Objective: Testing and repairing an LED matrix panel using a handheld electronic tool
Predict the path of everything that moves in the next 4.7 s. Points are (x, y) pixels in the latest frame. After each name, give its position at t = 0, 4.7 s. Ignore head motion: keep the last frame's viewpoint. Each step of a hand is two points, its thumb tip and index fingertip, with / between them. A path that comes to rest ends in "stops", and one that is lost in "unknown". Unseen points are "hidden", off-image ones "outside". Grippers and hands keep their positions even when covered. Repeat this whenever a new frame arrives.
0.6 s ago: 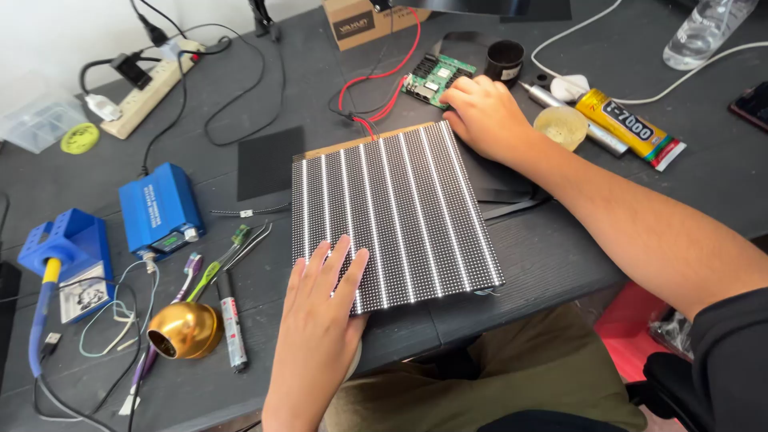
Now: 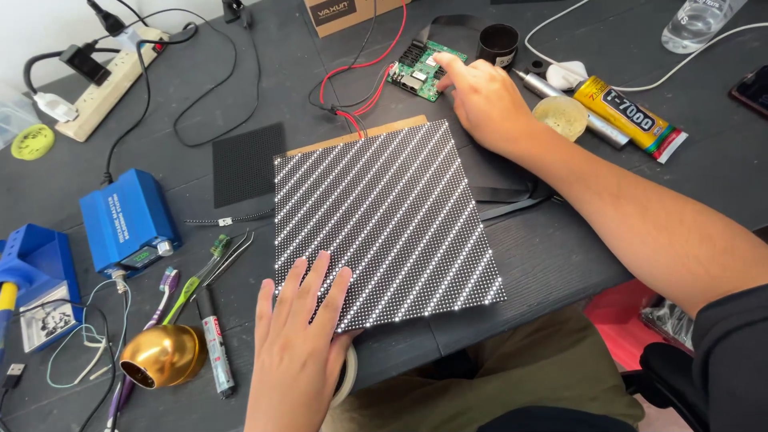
left hand: (346, 330)/(347, 274) outside

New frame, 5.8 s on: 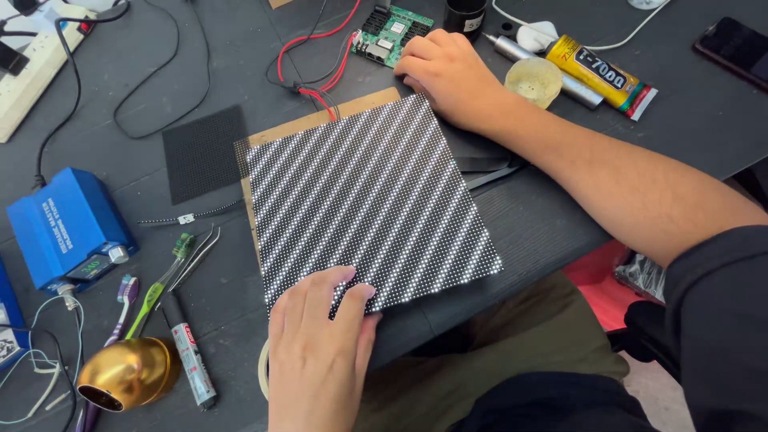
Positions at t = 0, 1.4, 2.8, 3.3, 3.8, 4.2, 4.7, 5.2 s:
square LED matrix panel: (370, 204) (336, 200) (325, 201) stops
masking tape roll: (300, 366) (300, 366) (270, 373) (269, 370) (232, 340) (226, 335) stops
blue solder wire spool: hidden (460, 250) (460, 250) (460, 250) (460, 250) (467, 254) (516, 195) (544, 160)
gold soldering tip cleaner: (127, 373) (127, 373) (127, 373) (127, 373) (95, 361) (95, 371) (131, 358) (131, 358)
left hand: (366, 316)/(364, 294) (261, 292)/(253, 278) (294, 380)/(249, 350) (261, 364)/(227, 351) (201, 345)/(187, 340) (196, 336)/(173, 328) (250, 294)/(243, 281) (273, 254)/(278, 241)
right hand: (409, 80)/(401, 76) (386, 131)/(397, 125) unknown

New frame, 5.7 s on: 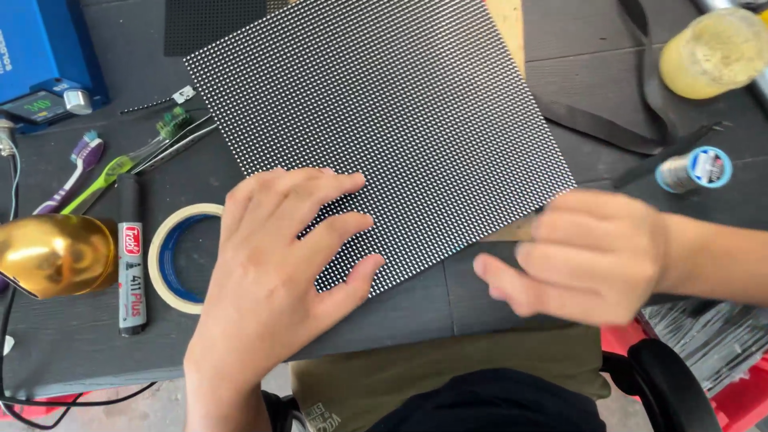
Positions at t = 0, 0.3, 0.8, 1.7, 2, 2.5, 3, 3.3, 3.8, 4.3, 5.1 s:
silver electric screwdriver: (755, 48) (755, 48) (755, 48) (755, 48) (755, 48) (755, 48) (755, 48) (755, 48) (757, 41) outside (515, 55)
left hand: (377, 246)/(364, 230) (378, 232)/(363, 219) (379, 228)/(370, 220) (383, 231)/(373, 223) (381, 231)/(372, 223) (382, 231)/(373, 222) (388, 230)/(377, 217) (388, 241)/(378, 229) (390, 271)/(377, 257) (387, 292)/(372, 277) unknown
right hand: (495, 278)/(490, 261) (487, 268)/(464, 246) (496, 261)/(464, 247) (501, 265)/(475, 240) (497, 261)/(474, 241) (500, 262)/(475, 240) (519, 277)/(495, 254) (743, 181)/(709, 196) outside outside unknown

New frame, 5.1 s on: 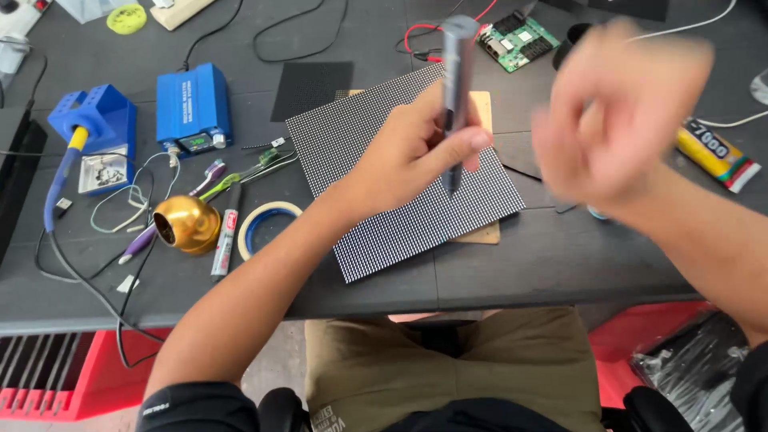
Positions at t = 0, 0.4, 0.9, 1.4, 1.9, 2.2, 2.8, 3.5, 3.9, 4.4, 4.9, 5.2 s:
silver electric screwdriver: (455, 106) (419, 121) (418, 143) (398, 151) (395, 191) (417, 241) (433, 243) (437, 243) (428, 251) (422, 233) (388, 189) (384, 173)
left hand: (484, 138)/(475, 135) (430, 108)/(441, 105) (422, 121)/(442, 100) (412, 148)/(421, 131) (422, 186)/(426, 194) (443, 227)/(453, 217) (459, 231)/(455, 223) (462, 230)/(455, 221) (460, 239)/(451, 227) (453, 216)/(451, 212) (426, 186)/(434, 171) (421, 166)/(423, 151)
right hand: (579, 109)/(561, 167) (448, 253)/(471, 206) (432, 240)/(430, 179) (432, 236)/(427, 184) (436, 227)/(427, 182) (440, 223)/(427, 177) (442, 227)/(428, 177) (444, 223)/(429, 177) (444, 221)/(429, 177) (441, 228)/(431, 180) (440, 229)/(427, 180) (439, 216)/(439, 198)

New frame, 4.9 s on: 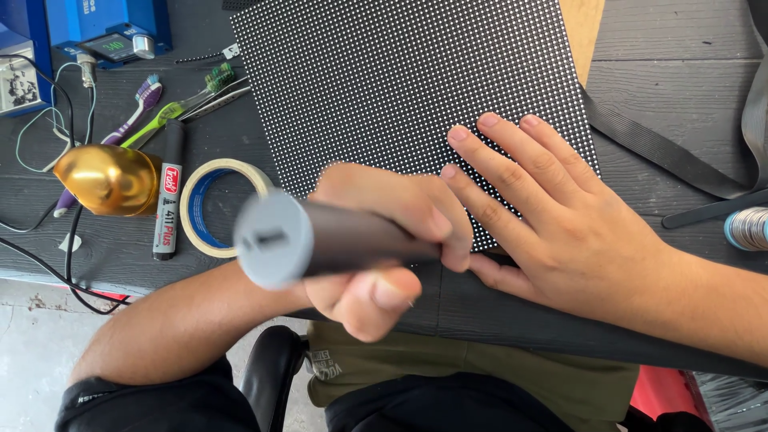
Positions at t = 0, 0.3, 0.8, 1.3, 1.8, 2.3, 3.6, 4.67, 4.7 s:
silver electric screwdriver: (342, 240) (335, 208) (282, 149) (297, 149) (295, 150) (309, 153) (354, 193) (472, 210) (471, 209)
small black cup: hidden hidden outside outside outside (459, 330) (475, 332) stops
left hand: (406, 287)/(436, 230) (395, 250)/(414, 190) (324, 184)/(351, 142) (341, 193)/(367, 136) (342, 188)/(369, 134) (356, 203)/(415, 174) (403, 229)/(411, 233) (449, 248)/(487, 179) (448, 248)/(486, 178)
right hand: (455, 254)/(446, 172) (455, 245)/(460, 213) (644, 67)/(643, 71) outside outside (498, 337)/(514, 340) (462, 254)/(458, 154) (469, 249)/(471, 172) (469, 249)/(471, 173)

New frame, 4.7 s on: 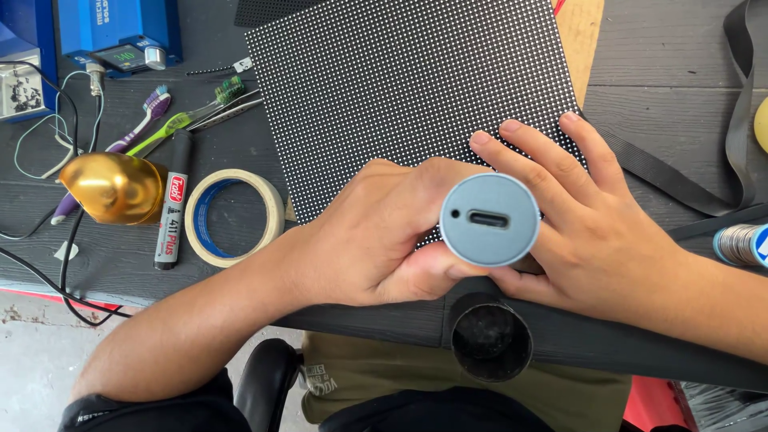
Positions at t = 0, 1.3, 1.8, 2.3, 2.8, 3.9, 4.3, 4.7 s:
silver electric screwdriver: (487, 222) (453, 229) (347, 140) (279, 98) (398, 147) (402, 159) (448, 160) (452, 170)
left hand: (468, 260)/(500, 193) (465, 260)/(483, 198) (399, 200)/(436, 146) (344, 156)/(379, 94) (434, 203)/(451, 138) (443, 206)/(464, 152) (458, 214)/(463, 174) (459, 225)/(464, 161)
right hand: (476, 261)/(479, 188) (475, 265)/(484, 193) (478, 268)/(471, 187) (514, 322)/(494, 300) (519, 323)/(506, 296) (489, 242)/(489, 197) (487, 242)/(478, 190) (488, 241)/(475, 191)

